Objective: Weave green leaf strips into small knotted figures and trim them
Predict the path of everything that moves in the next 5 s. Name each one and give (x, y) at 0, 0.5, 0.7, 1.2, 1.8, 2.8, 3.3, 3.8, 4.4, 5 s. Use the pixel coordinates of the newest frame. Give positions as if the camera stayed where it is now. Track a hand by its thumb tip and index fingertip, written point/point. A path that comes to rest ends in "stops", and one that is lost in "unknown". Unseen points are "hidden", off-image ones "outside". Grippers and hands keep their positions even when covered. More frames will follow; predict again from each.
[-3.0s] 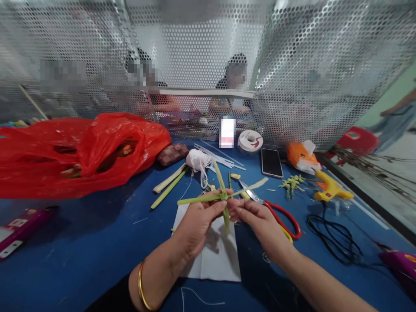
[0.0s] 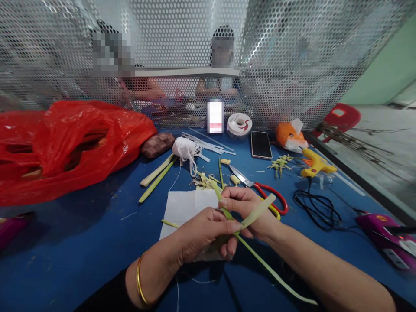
woven green leaf strip figure: (235, 228) (217, 193) (217, 196) (216, 196) (217, 198) (219, 196) (217, 195) (223, 207) (213, 186) (211, 190)
left hand: (243, 224)/(251, 237) (217, 185)/(219, 196) (220, 189)/(222, 195) (219, 189)/(222, 192) (224, 194)/(220, 197) (220, 194)/(225, 192) (219, 192)/(221, 194) (229, 208)/(232, 212) (216, 189)/(218, 182) (219, 194)/(219, 186)
right hand: (219, 197)/(224, 205) (219, 196)/(220, 202) (220, 197)/(222, 206) (229, 199)/(223, 205) (230, 199)/(224, 205) (221, 195)/(223, 201) (220, 194)/(220, 201) (224, 194)/(224, 199) (212, 207)/(210, 211) (213, 209)/(221, 219)

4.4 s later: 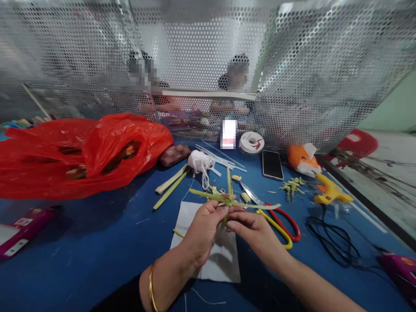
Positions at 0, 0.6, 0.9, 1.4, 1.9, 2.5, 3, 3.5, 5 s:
woven green leaf strip figure: (229, 202) (226, 205) (226, 205) (226, 206) (242, 224) (247, 246) (244, 227) (228, 202) (237, 217)
left hand: (232, 205)/(233, 198) (235, 210)/(234, 202) (234, 210)/(231, 202) (233, 208)/(232, 203) (244, 218)/(255, 226) (252, 242)/(261, 258) (247, 219)/(254, 230) (230, 200)/(235, 197) (244, 223)/(247, 220)
right hand: (226, 223)/(223, 226) (227, 225)/(234, 235) (228, 227)/(237, 238) (240, 201)/(243, 215) (253, 192)/(246, 202) (236, 219)/(241, 224) (239, 204)/(234, 209) (239, 208)/(237, 210) (243, 207)/(239, 209)

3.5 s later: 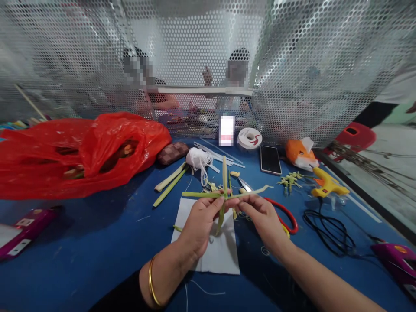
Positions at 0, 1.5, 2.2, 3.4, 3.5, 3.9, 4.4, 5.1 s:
woven green leaf strip figure: (226, 197) (234, 211) (234, 214) (224, 198) (226, 190) (232, 187) (229, 185) (224, 171)
left hand: (228, 195)/(232, 192) (241, 217)/(245, 214) (244, 217)/(243, 221) (229, 194)/(229, 194) (231, 188)/(231, 188) (237, 187)/(233, 190) (230, 179)/(233, 184) (229, 173)/(228, 166)
right hand: (236, 203)/(235, 205) (240, 201)/(237, 204) (241, 201)/(238, 206) (242, 197)/(237, 195) (248, 188)/(242, 181) (235, 170)/(232, 175) (250, 163)/(246, 158) (224, 186)/(219, 189)

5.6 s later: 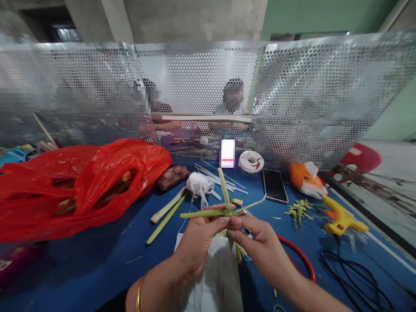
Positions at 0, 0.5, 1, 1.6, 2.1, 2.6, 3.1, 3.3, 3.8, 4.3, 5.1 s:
woven green leaf strip figure: (229, 213) (232, 221) (243, 247) (239, 232) (224, 206) (225, 211) (246, 208) (254, 214) (253, 211) (239, 230) (249, 232)
left hand: (234, 217)/(233, 207) (234, 223)/(237, 217) (248, 236)/(245, 256) (242, 223)/(248, 231) (207, 193)/(227, 201) (230, 209)/(228, 206) (219, 216)/(219, 203) (219, 214)/(222, 203) (228, 223)/(232, 203) (242, 229)/(245, 227) (253, 245)/(259, 234)
right hand: (228, 229)/(225, 236) (248, 220)/(246, 223) (237, 220)/(236, 224) (236, 205)/(233, 213) (231, 209)/(231, 221) (233, 209)/(235, 217) (257, 193)/(257, 202) (257, 194)/(262, 212) (258, 192)/(260, 206) (243, 209)/(245, 218) (246, 209)/(246, 219)

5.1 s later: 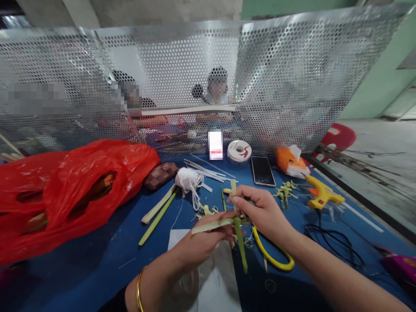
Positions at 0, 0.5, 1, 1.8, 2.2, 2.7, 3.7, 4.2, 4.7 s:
woven green leaf strip figure: (236, 220) (233, 217) (233, 229) (226, 234) (210, 215) (209, 212) (217, 211) (219, 216) (211, 208)
left hand: (241, 232)/(246, 220) (232, 219)/(241, 213) (240, 226)/(239, 237) (235, 221)/(232, 244) (215, 200)/(220, 213) (213, 204)/(218, 203) (219, 203)/(221, 208) (222, 208)/(226, 215) (212, 200)/(218, 207)
right hand: (232, 198)/(233, 208) (234, 197)/(235, 209) (229, 206)/(234, 219) (227, 212)/(227, 221) (218, 230)/(212, 235) (216, 247)/(208, 240) (230, 202)/(231, 205) (226, 210)/(227, 208) (222, 231)/(214, 231)

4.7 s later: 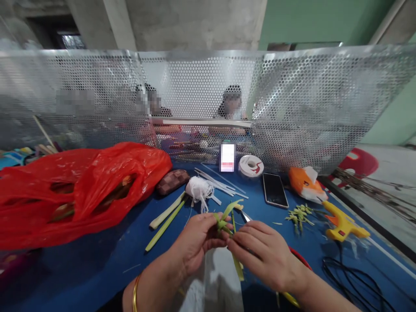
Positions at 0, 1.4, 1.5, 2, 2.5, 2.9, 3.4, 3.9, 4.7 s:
woven green leaf strip figure: (224, 222) (234, 228) (235, 229) (236, 233) (235, 236) (232, 234) (234, 236) (232, 236) (231, 238)
left hand: (225, 214)/(231, 222) (244, 234)/(244, 240) (246, 235)/(246, 242) (245, 244)/(244, 247) (245, 247)/(244, 250) (245, 247)/(245, 253) (244, 252)/(245, 256) (241, 254)/(244, 257) (243, 256)/(247, 258)
right hand: (236, 249)/(227, 247) (243, 222)/(240, 227) (242, 223)/(240, 230) (245, 229)/(256, 243) (244, 235)/(254, 249) (242, 234)/(247, 249) (246, 232)/(248, 246) (240, 236)/(246, 251) (238, 240)/(240, 245)

